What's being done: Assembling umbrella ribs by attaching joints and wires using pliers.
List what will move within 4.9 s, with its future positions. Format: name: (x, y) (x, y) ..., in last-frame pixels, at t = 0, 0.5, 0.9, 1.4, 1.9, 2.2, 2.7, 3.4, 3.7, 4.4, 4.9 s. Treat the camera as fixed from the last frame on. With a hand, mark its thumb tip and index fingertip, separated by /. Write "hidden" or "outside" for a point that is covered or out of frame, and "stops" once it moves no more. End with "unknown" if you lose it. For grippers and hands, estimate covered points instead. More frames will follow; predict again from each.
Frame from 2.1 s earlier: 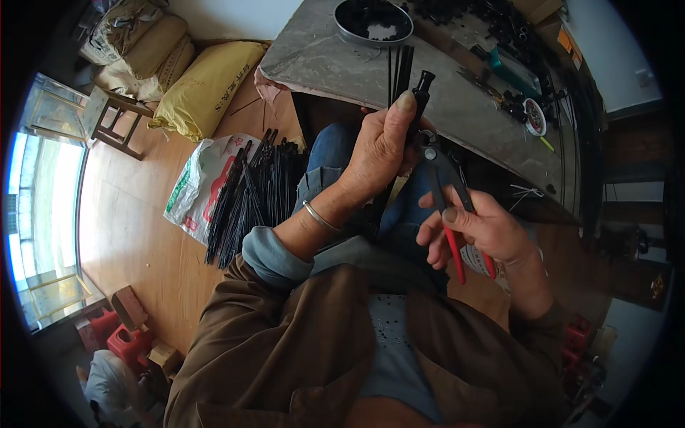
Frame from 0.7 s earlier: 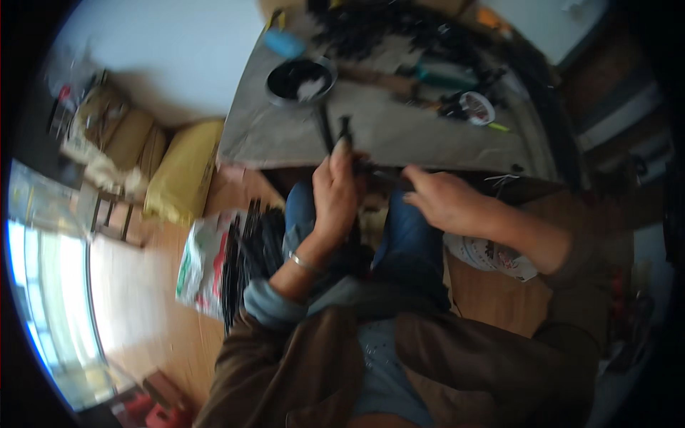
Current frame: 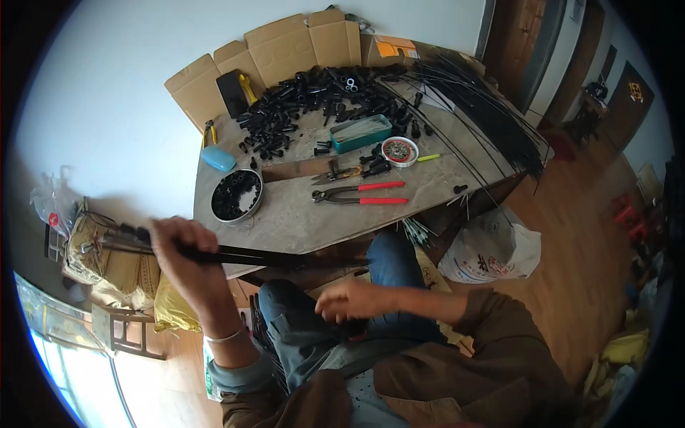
black umbrella rib assembly with runner: (230, 255) (405, 243) (340, 275) (327, 288) (318, 289) (315, 282) (317, 272) (312, 266) (317, 279) (306, 283) (304, 286)
left hand: (161, 222)/(188, 236) (354, 284)/(360, 270) (326, 254)/(323, 242) (311, 250)/(313, 250) (308, 248)/(314, 261) (303, 240)/(313, 252) (257, 201)/(258, 198) (299, 245)/(301, 235) (299, 251)/(301, 244) (271, 237)/(291, 232) (274, 236)/(287, 229)
right hand: (329, 305)/(319, 296) (387, 240)/(389, 244) (334, 282)/(344, 271) (324, 258)/(327, 257) (321, 273)/(319, 264) (317, 269)/(315, 265) (316, 267)/(314, 262) (307, 257)/(306, 257) (309, 268)/(305, 267) (302, 267)/(297, 268) (300, 268)/(298, 268)

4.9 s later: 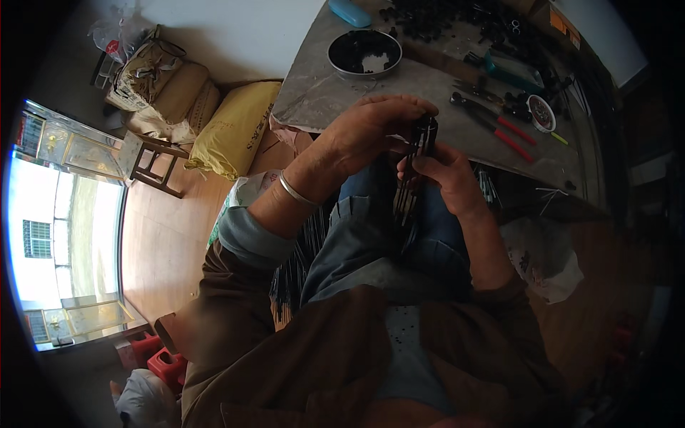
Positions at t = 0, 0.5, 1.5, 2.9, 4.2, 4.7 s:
black umbrella rib assembly with runner: (411, 179) (410, 180) (406, 183) (415, 197) (420, 197) (413, 200)
small black plastic joint: (422, 121) (418, 123) (416, 125) (423, 152) (424, 124) (417, 138)
left hand: (415, 109)/(429, 109) (411, 112)/(428, 115) (410, 114)/(421, 113) (412, 159)/(432, 141) (440, 140)/(424, 121) (437, 155)/(425, 140)
right hand: (415, 158)/(408, 157) (411, 161)/(406, 162) (408, 159)/(407, 162) (416, 170)/(413, 176) (419, 152)/(413, 172) (425, 166)/(422, 181)

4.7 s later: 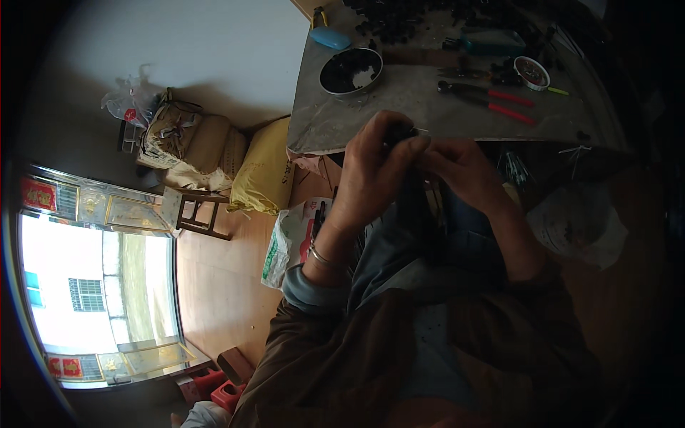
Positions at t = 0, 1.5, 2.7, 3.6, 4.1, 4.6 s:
red-handled end-cutting pliers: (487, 98) (487, 98) (436, 134) (440, 200) (465, 213) (461, 202)
black umbrella rib assembly with runner: (414, 190) (413, 169) (381, 193) (385, 194) (404, 207) (405, 209)
left hand: (419, 143)/(408, 134) (368, 118)/(412, 134) (323, 137)/(382, 139) (336, 150)/(391, 159) (365, 156)/(409, 173) (375, 144)/(424, 167)
right hand: (419, 157)/(423, 172) (405, 100)/(412, 115) (446, 139)/(450, 123) (456, 202)/(458, 210) (468, 236)/(472, 236) (462, 208)/(471, 233)

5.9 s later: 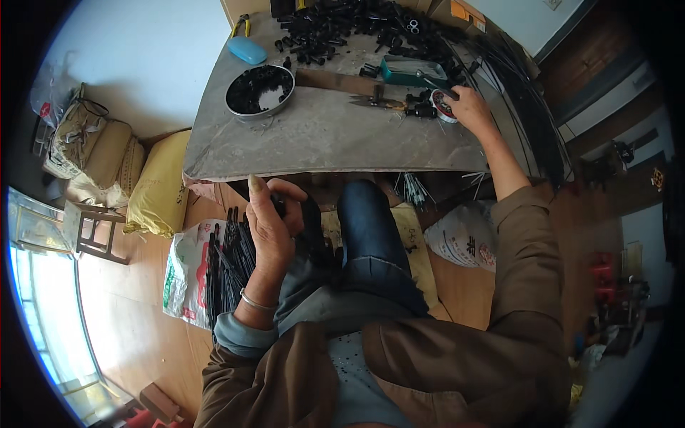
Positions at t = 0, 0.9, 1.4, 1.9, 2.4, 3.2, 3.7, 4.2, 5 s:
red-handled end-cutting pliers: (447, 93) (395, 126) (355, 146) (338, 151) (329, 165) (340, 164) (342, 164) (346, 167) (349, 166)
black umbrella rib assembly with runner: (298, 238) (307, 228) (289, 228) (285, 225) (269, 245) (273, 242) stops
left hand: (250, 178)/(300, 199) (284, 190)/(321, 170) (258, 203)/(279, 172) (255, 212)/(268, 176) (225, 210)/(259, 179) (229, 209)/(264, 178) (231, 209)/(266, 179) (232, 208)/(270, 182) (233, 205)/(271, 182)
right hand: (448, 98)/(452, 94) (370, 120)/(365, 132) (291, 159)/(293, 182) (272, 170)/(281, 170) (258, 199)/(262, 210) (266, 195)/(265, 205) stops

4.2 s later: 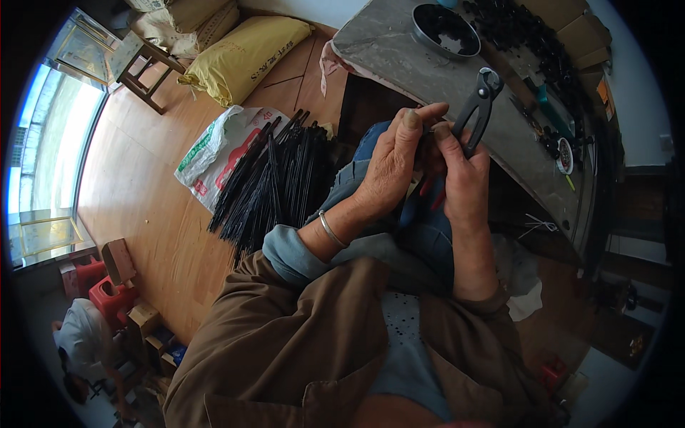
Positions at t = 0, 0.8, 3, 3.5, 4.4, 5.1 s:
red-handled end-cutting pliers: (463, 142) (463, 143) (525, 140) (522, 132) (527, 146) (527, 146)
black umbrella rib assembly with runner: (420, 171) (421, 170) (209, 115) (300, 138) hidden hidden
left hand: (411, 111)/(442, 113) (411, 108)/(443, 114) (202, 1)/(209, 5) (305, 140)/(286, 129) (301, 173)/(294, 146) (499, 140)/(506, 121)
right hand: (444, 125)/(431, 134) (438, 128)/(430, 129) (514, 140)/(528, 129) (515, 141)/(525, 129) (587, 202)/(608, 208) (614, 196)/(625, 210)

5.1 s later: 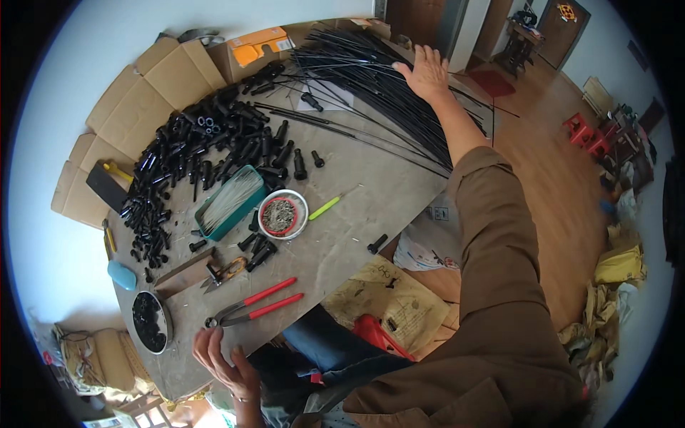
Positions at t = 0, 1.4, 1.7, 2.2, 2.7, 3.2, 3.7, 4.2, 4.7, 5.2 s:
bunch of thin black umbrella ribs: hidden hidden hidden hidden (431, 101) (416, 97) (418, 84) (415, 63) (401, 8) outside
left hand: (235, 348)/(219, 332) (241, 319)/(224, 307) (238, 322)/(224, 311) (243, 319)/(228, 307) (243, 320)/(229, 309) (246, 322)/(232, 310) (247, 322)/(235, 313) (246, 322)/(235, 316) stops
right hand: (398, 65)/(423, 46) (381, 79)/(395, 91) (433, 61)/(442, 67) (496, 150)/(490, 157) (475, 61)/(473, 57) (410, 108)/(419, 94) (405, 92)/(413, 88) (407, 66)/(413, 64) (391, 10)/(397, 11) outside

